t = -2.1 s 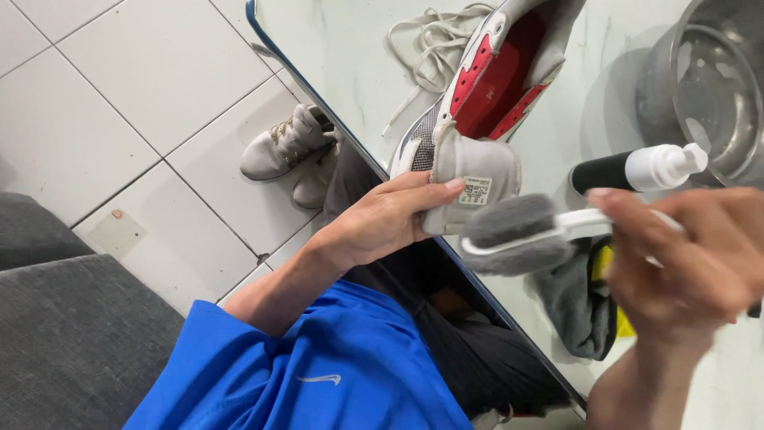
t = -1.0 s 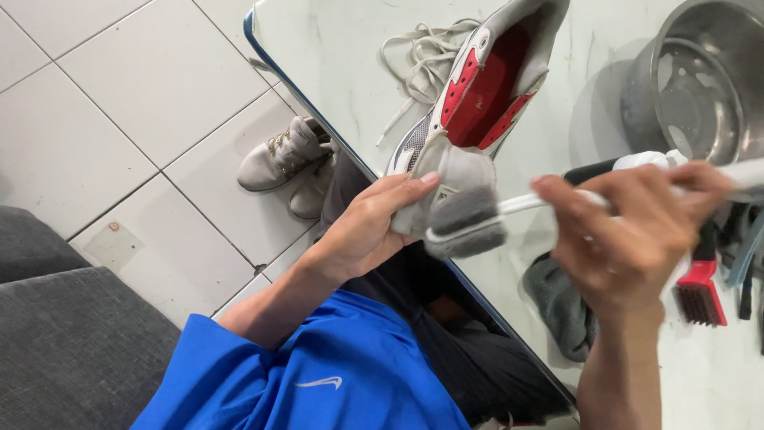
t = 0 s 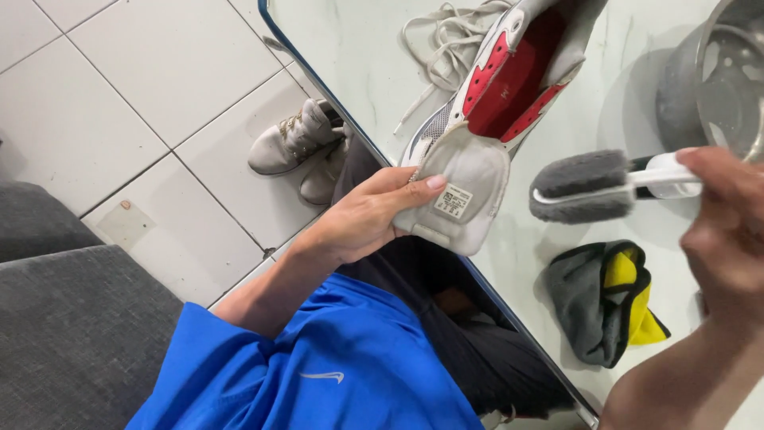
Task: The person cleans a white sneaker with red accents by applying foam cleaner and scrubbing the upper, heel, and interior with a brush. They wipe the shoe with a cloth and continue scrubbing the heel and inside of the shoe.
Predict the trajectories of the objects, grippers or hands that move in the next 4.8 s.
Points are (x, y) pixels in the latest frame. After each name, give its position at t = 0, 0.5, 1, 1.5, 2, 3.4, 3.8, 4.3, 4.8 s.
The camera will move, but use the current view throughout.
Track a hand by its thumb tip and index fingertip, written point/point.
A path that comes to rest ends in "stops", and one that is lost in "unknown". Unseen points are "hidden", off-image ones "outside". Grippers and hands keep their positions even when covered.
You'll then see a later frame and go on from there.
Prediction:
white sneaker with red accents: (492, 113) (506, 120) (500, 118) (506, 111) (514, 112) (517, 110) (517, 105) (516, 114) (530, 102)
white-handled gray brush: (633, 182) (569, 218) (581, 223) (590, 245) (553, 241) (683, 161) (643, 178) (627, 163) (609, 146)
left hand: (441, 182)/(461, 202) (469, 221)/(462, 194) (467, 233)/(465, 196) (467, 222)/(483, 192) (465, 214)/(480, 191) (437, 188)/(453, 215) (433, 180)/(445, 194) (431, 189)/(470, 197) (433, 200)/(432, 208)
right hand: (722, 177)/(690, 160) (597, 173)/(564, 201) (651, 182)/(595, 188) (680, 196)/(618, 205) (555, 202)/(536, 223) (743, 150)/(718, 136) (715, 162)/(681, 149) unknown

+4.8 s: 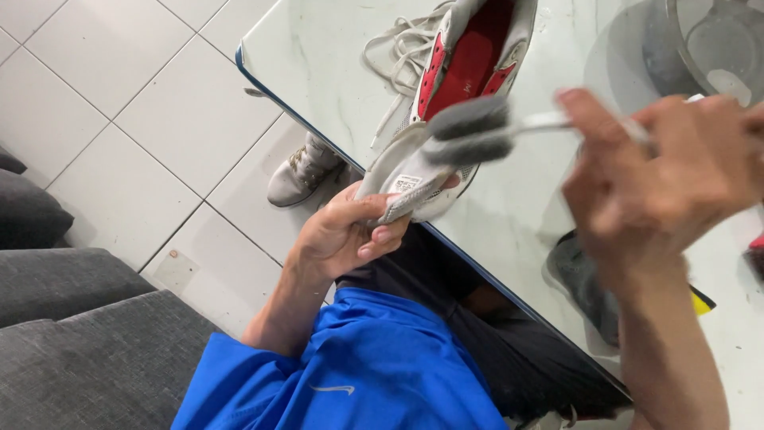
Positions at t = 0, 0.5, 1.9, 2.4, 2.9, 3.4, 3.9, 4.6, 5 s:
white sneaker with red accents: (460, 96) (450, 115) (440, 120) (454, 97) (441, 110) (455, 94) (452, 111) (484, 93) (498, 135)
white-handled gray brush: (531, 123) (698, 236) (466, 320) (390, 240) (449, 288) (418, 222) (516, 285) outside outside
gray and yellow cloth: (591, 287) (591, 287) (446, 245) (425, 165) (454, 213) (457, 154) (527, 224) (595, 275) (595, 275)
left hand: (388, 205)/(392, 213) (391, 199)/(412, 178) (390, 181)/(417, 166) (348, 161)/(420, 182) (362, 158)/(425, 150) (386, 183)/(411, 145) (402, 184)/(398, 116) (490, 183)/(464, 115) (399, 148)/(442, 115)
right hand: (619, 114)/(564, 95) (677, 262)/(712, 260) (459, 294)/(454, 274) (408, 205)/(407, 186) (452, 263)/(447, 246) (426, 200)/(410, 183) (493, 282)/(496, 252) (755, 298)/outside outside

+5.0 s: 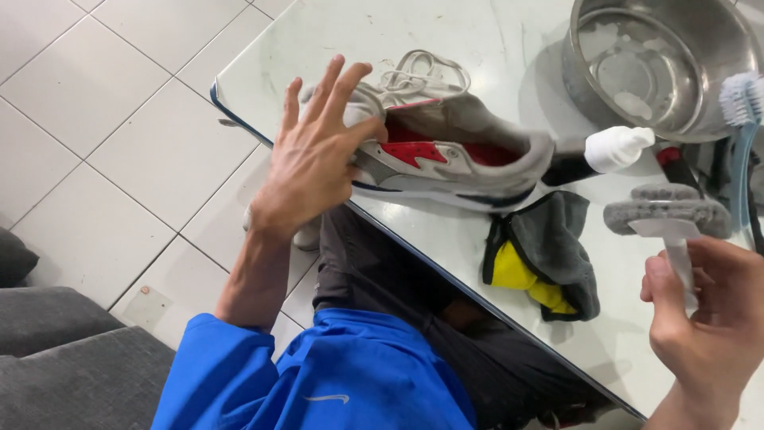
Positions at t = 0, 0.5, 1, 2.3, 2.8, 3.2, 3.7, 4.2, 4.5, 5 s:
white sneaker with red accents: (430, 153) (434, 173) (425, 215) (397, 206) (401, 209) (395, 209) (397, 215) (399, 217) stops
white-handled gray brush: (676, 248) (729, 214) (630, 277) (519, 273) stops
black and white foam cleaner bottle: (594, 154) (594, 154) (594, 154) (645, 179) (556, 164) (519, 182) (548, 179) (524, 158) stops
left hand: (346, 168)/(380, 138) (397, 192)/(419, 154) (411, 198)/(410, 196) (398, 204)/(396, 170) (399, 192)/(407, 164) (395, 191)/(406, 168) (398, 194)/(407, 168) (405, 196)/(413, 172) stops
right hand: (655, 258)/(686, 249) (699, 250)/(705, 279) (629, 293)/(634, 272) (604, 166)/(617, 147) (486, 152)/(508, 142) (461, 166)/(420, 185) (481, 169)/(473, 168) (467, 147)/(444, 154) (467, 147)/(443, 154) (480, 147)/(449, 152)

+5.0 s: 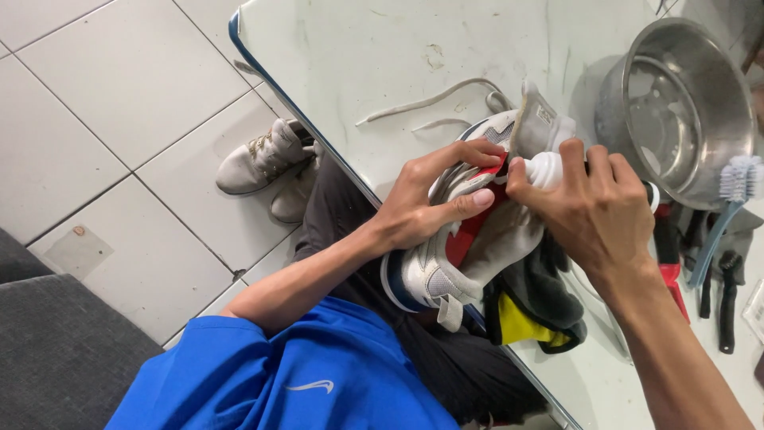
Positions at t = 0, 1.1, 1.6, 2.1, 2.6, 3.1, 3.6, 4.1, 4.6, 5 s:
white sneaker with red accents: (473, 215) (469, 221) (485, 221) stops
black and white foam cleaner bottle: (571, 179) (571, 186) (583, 196) (601, 194) (644, 203) (637, 203) (630, 191) (649, 200) (588, 208) (572, 198)
left hand: (490, 196)/(494, 170) (504, 195)/(515, 157) (554, 184)/(557, 168) (559, 175)/(562, 161) (610, 192)/(635, 123) (648, 176)/(664, 171) (614, 137)/(653, 151) (671, 178)/(668, 149) (514, 182)/(543, 131) (505, 174)/(526, 152)
right hand: (549, 158)/(518, 156) (535, 181)/(566, 150) (546, 168)/(571, 169) (561, 169)/(597, 146) (590, 192)/(642, 161) (580, 202)/(611, 171) (581, 189)/(643, 160) (591, 197)/(671, 149) (581, 211)/(550, 178) (564, 205)/(535, 165)

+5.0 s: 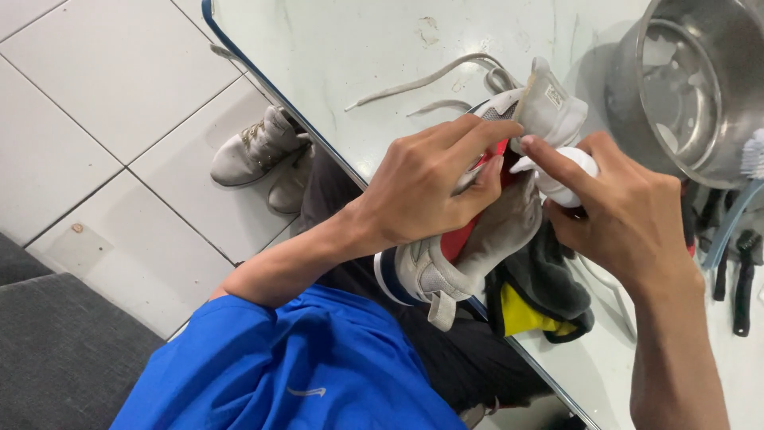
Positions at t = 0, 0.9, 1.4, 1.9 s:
white sneaker with red accents: (475, 205) (488, 194) (483, 180) (488, 177)
white-handled gray brush: (599, 287) (599, 287) (610, 252) (657, 237)
black and white foam cleaner bottle: (571, 179) (693, 218) (699, 205) (699, 205)
left hand: (495, 156)/(518, 132) (487, 167)/(476, 126) (459, 132)/(459, 136) (492, 188)/(483, 95)
right hand: (564, 187)/(531, 144) (659, 202)/(760, 217) (635, 280)/(632, 265) (619, 284)/(651, 243)

